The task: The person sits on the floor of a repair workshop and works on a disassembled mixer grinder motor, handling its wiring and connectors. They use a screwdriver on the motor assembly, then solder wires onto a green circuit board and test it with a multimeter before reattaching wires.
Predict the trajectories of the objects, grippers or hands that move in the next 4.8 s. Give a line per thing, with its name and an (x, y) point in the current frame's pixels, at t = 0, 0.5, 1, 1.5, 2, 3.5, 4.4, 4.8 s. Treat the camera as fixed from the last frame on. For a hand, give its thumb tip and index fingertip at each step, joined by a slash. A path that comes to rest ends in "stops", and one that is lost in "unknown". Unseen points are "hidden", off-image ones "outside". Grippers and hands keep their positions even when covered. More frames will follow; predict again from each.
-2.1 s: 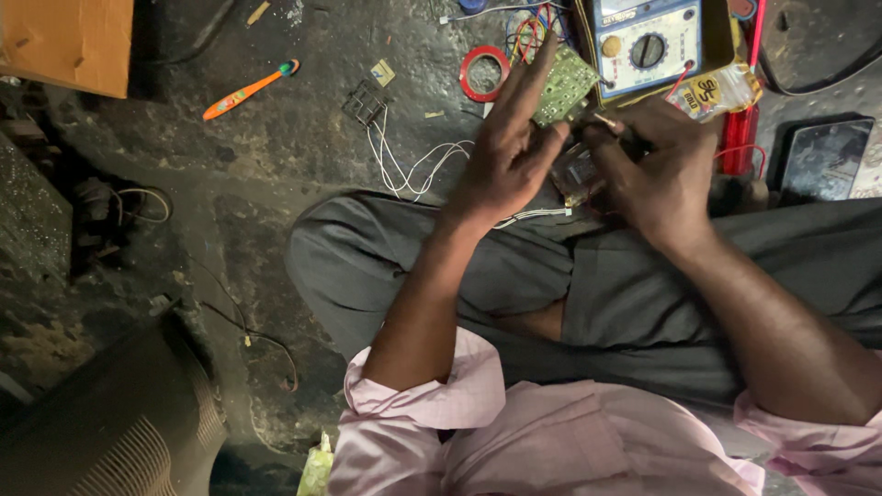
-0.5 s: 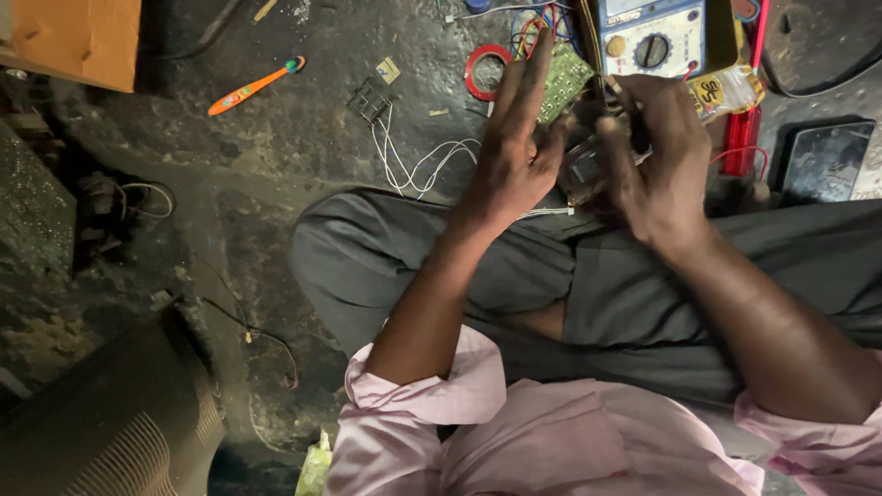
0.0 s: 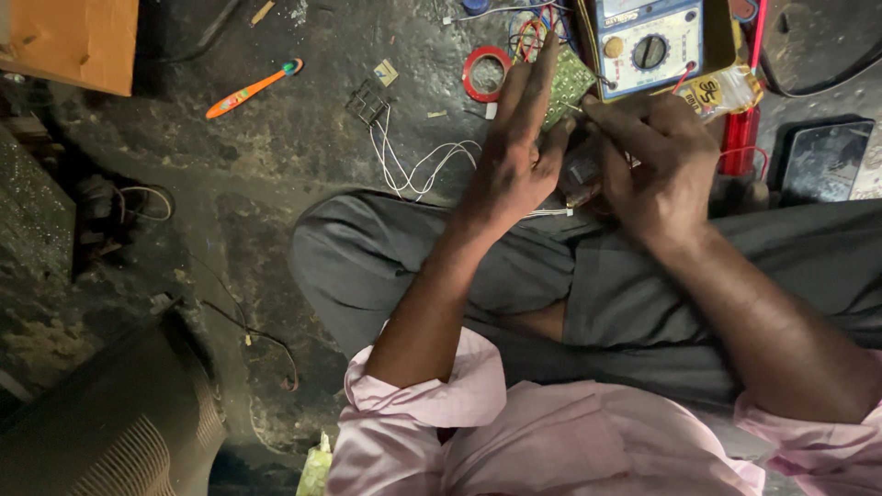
metal-tipped test probe: (584, 112) (597, 101) (609, 114) (607, 125) (603, 117) (592, 124) (582, 119) (584, 122)
left hand: (562, 124)/(545, 42) (561, 120)/(542, 38) (545, 119)/(531, 35) (542, 118)/(524, 39) (548, 121)/(534, 39) (564, 130)/(539, 37) (554, 130)/(541, 42) (548, 140)/(547, 42)
right hand: (607, 138)/(598, 108) (601, 136)/(618, 109) (613, 128)/(623, 126) (604, 138)/(618, 136) (606, 133)/(614, 128) (589, 135)/(616, 147) (596, 133)/(593, 104) (596, 135)/(598, 111)

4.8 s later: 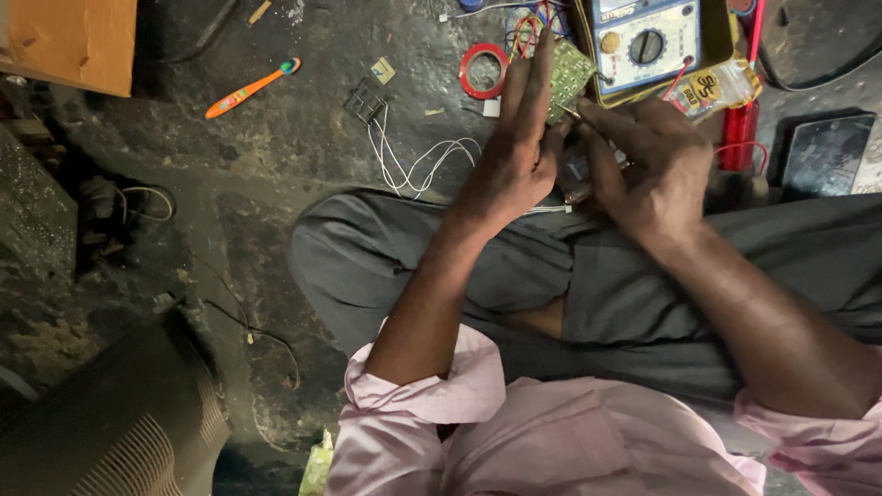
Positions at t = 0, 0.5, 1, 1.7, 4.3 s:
green circuit board: (565, 79) (565, 78) (554, 71) (504, 63) (497, 110)
metal-tipped test probe: (579, 117) (571, 120) (587, 103) (611, 133) hidden
left hand: (544, 136)/(539, 37) (541, 140)/(541, 38) (547, 118)/(521, 33) (539, 101)/(475, 23) (553, 126)/(463, 101)
right hand: (591, 130)/(592, 106) (588, 135)/(587, 109) (587, 137)/(599, 112) (630, 148)/(633, 123) unknown

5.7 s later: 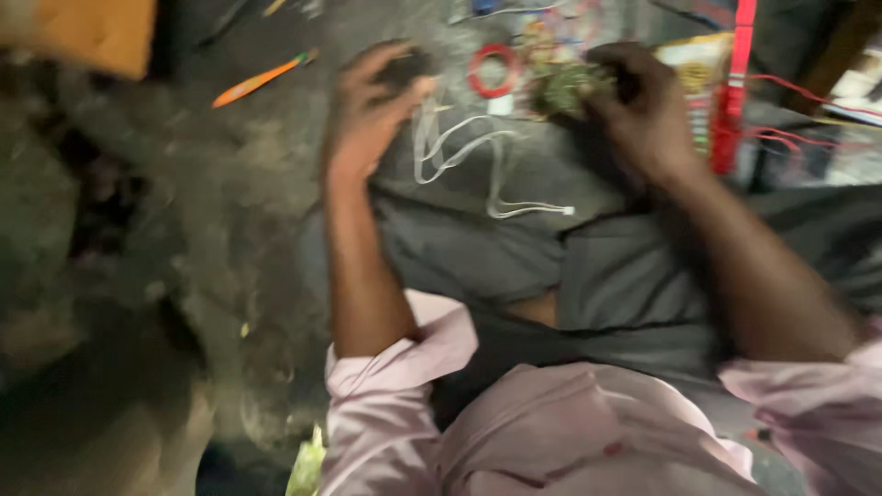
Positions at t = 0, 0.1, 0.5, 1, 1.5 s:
green circuit board: (565, 88) (557, 102) (567, 112) (581, 115) hidden
small black board with white wires: (407, 69) (433, 84) (382, 87) (450, 88) (534, 90)
left hand: (431, 93)/(416, 56) (454, 105)/(447, 66) (403, 89)/(398, 71) unknown
right hand: (585, 94)/(591, 62) (575, 104)/(578, 74) (585, 112)/(590, 91) (607, 108)/(609, 91) (563, 129)/(576, 67)

